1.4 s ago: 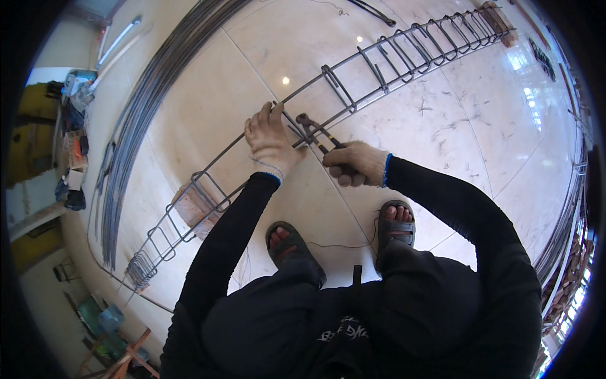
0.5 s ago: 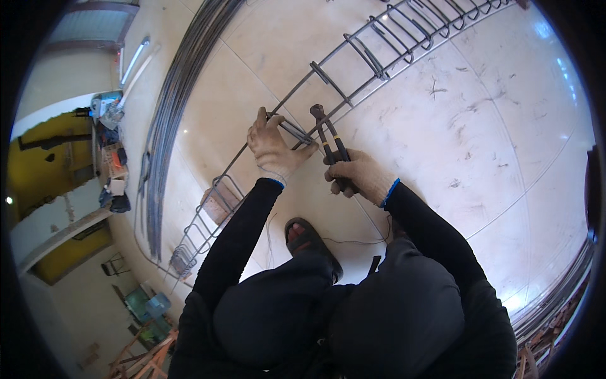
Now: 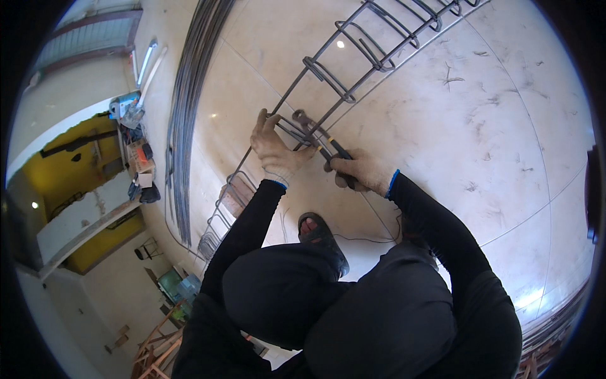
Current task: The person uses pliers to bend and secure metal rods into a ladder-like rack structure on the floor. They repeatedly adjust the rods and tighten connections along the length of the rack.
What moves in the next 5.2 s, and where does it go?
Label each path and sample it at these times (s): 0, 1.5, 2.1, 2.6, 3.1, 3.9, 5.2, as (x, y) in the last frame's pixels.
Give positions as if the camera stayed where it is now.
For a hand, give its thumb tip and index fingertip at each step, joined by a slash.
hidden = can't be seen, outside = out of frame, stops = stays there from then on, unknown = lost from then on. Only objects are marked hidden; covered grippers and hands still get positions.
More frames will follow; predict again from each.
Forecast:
black-handled pincer pliers: (326, 145) (314, 144) (340, 138) (324, 154) (317, 155) (318, 144) (313, 166)
rectangular steel stirrup: (294, 132) (295, 137) (292, 134) (291, 132) (290, 133) (289, 138) (282, 144)
left hand: (309, 142)/(277, 115) (314, 145)/(276, 116) (309, 148)/(277, 114) (309, 146)/(277, 116) (306, 148)/(277, 121) (303, 151)/(276, 126) (299, 163)/(266, 134)
right hand: (333, 159)/(329, 168) (320, 156)/(322, 164) (346, 156)/(341, 167) (333, 166)/(329, 178) (323, 170)/(321, 180) (317, 166)/(316, 177) (315, 187)/(319, 195)

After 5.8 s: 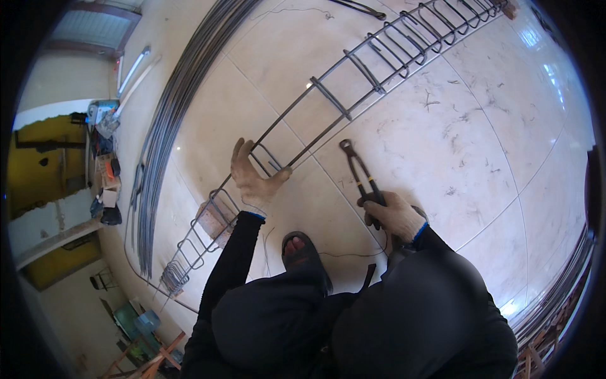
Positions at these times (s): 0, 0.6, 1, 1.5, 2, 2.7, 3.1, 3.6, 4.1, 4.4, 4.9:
black-handled pincer pliers: (363, 180) (345, 186) (308, 175) (293, 184) (294, 178) (292, 179) (284, 194) (287, 187) (279, 198) (275, 201) (277, 196)
rectangular steel stirrup: (266, 161) (267, 164) (266, 167) (267, 172) (262, 172) (258, 180) (259, 180) (256, 180) (254, 184) stops
left hand: (290, 170)/(257, 139) (283, 183)/(248, 142) (286, 180)/(257, 141) (287, 182)/(256, 142) (283, 187)/(250, 152) (278, 191)/(253, 166) (277, 191)/(254, 169) (275, 195)/(253, 171) (270, 196)/(250, 176) (267, 197)/(249, 177) (266, 201)/(246, 180)
right hand: (368, 203)/(364, 206) (352, 205)/(354, 212) (313, 189)/(311, 200) (302, 198)/(302, 209) (299, 195)/(297, 207) (295, 197)/(291, 210) (293, 214)/(293, 219) (293, 208)/(292, 218) (286, 215)/(287, 224) (283, 216)/(286, 226) (281, 221)/(284, 230)

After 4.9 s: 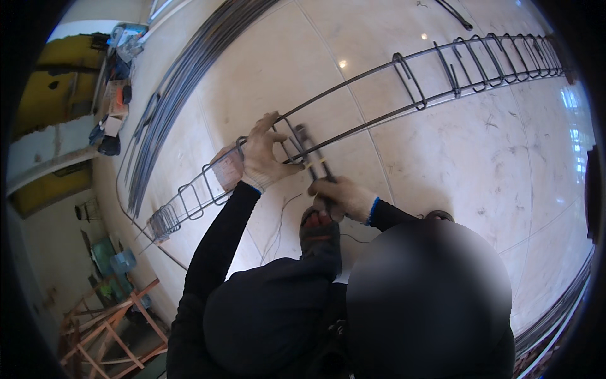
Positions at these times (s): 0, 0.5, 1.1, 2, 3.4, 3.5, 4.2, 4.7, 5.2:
black-handled pincer pliers: (316, 163) (345, 180) (452, 135) (443, 114) (438, 144) (443, 156) (421, 124) (449, 154) (439, 180)
rectangular steel stirrup: (291, 141) (297, 143) (325, 125) stops
rectangular steel stirrup: (409, 81) (409, 81) (408, 86) (403, 88) (402, 86) (403, 86) (395, 82) (406, 83) (407, 82)
left hand: (297, 164)/(284, 136) (294, 165)/(274, 127) (404, 115)/(383, 49) (392, 101)/(388, 62) (390, 104)/(390, 63) (391, 103)/(390, 64) (392, 101)/(382, 64) (392, 104)/(376, 63) (347, 133)/(337, 106)
right hand: (315, 191)/(313, 202) (344, 203)/(346, 211) (446, 147)/(429, 149) (427, 128)/(416, 135) (431, 169)/(425, 173) (438, 178)/(433, 183) (418, 146)/(409, 155) (437, 177)/(433, 168) (430, 198)/(428, 192)

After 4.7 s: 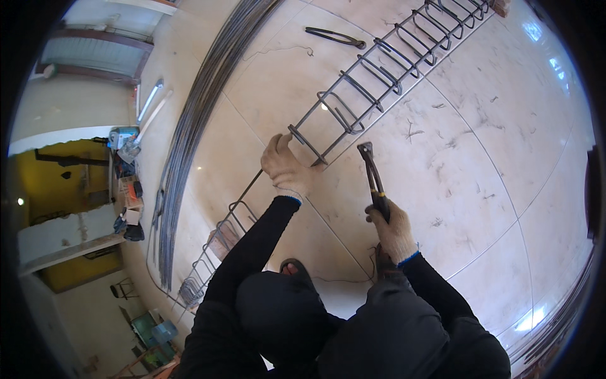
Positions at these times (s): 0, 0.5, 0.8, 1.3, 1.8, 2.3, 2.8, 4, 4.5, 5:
black-handled pincer pliers: (376, 185) (384, 208) (383, 189) (367, 189) (374, 187) (383, 183) (387, 198) (387, 198) (372, 186) (364, 196)
rectangular steel stirrup: (308, 145) (307, 144) (307, 144) (308, 145) (312, 145) (322, 141) (331, 137) (320, 146) (314, 148) (318, 152)
left hand: (318, 160)/(286, 135) (279, 203)/(270, 183) (292, 169)/(283, 169) (333, 157)/(328, 169) (303, 143)/(297, 120) (307, 133)/(311, 124) (315, 127)/(314, 125) (306, 134)/(309, 126) (300, 142)/(303, 125) (311, 137)/(304, 129)
right hand: (372, 210)/(371, 201) (381, 228)/(381, 222) (387, 214)/(383, 209) (378, 211)/(376, 207) (385, 206)/(389, 210) (393, 200)/(390, 199) (331, 204)/(320, 190) (336, 211)/(324, 191) (386, 208)/(387, 187) (372, 227)/(369, 213)

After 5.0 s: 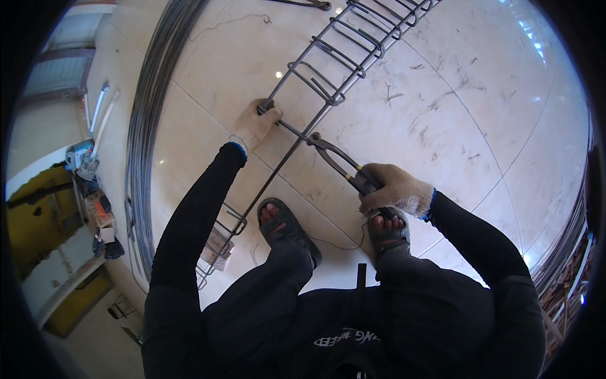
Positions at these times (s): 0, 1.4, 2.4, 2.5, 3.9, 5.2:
black-handled pincer pliers: (348, 169) (354, 167) (317, 115) (310, 135) (333, 129) (312, 139)
rectangular steel stirrup: (288, 126) (284, 122) (278, 125) stops
left hand: (278, 111)/(267, 103) (265, 110)/(248, 101) (292, 129)/(290, 146) (292, 129)/(290, 146) (281, 129)/(289, 145) (280, 121)/(285, 138)
right hand: (364, 202)/(356, 185) (353, 192)/(351, 188) (316, 157)/(322, 158) (317, 157)/(324, 159) (334, 163)/(341, 168) (322, 163)/(328, 161)

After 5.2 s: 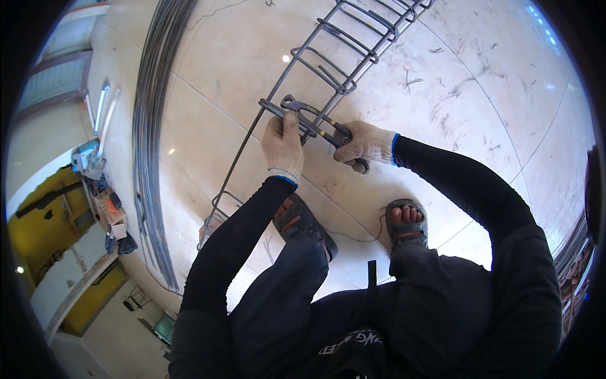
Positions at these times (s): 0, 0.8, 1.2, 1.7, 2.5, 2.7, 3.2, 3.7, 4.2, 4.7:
black-handled pincer pliers: (325, 128) (359, 134) (349, 151) (339, 149) (354, 103) (335, 122) (331, 119) (335, 125) (336, 117) (339, 119)
rectangular steel stirrup: (287, 117) (289, 125) (288, 127) (288, 126) (296, 112) (290, 108) (291, 108) (292, 108) (295, 109) (302, 109)
ladder-like rebar rack: (271, 142) (277, 135) (277, 135) (278, 135) (279, 136) (275, 139) (273, 138) (274, 138) (275, 137) (282, 137)
left hand: (289, 110)/(295, 128) (291, 119)/(299, 133) (291, 125)/(298, 134) (291, 122)/(299, 133) (297, 107)/(306, 115) (299, 106)/(307, 116) (300, 108)/(307, 121) (300, 108)/(309, 123) (299, 106)/(310, 117) (302, 107)/(314, 114)
right hand: (336, 154)/(342, 151) (366, 163)/(366, 160) (357, 181)/(361, 177) (347, 182)/(355, 181) (360, 117)/(374, 122) (341, 122)/(363, 137) (337, 120)/(354, 129) (343, 135)/(357, 147) (346, 120)/(361, 136) (353, 144)/(364, 158)

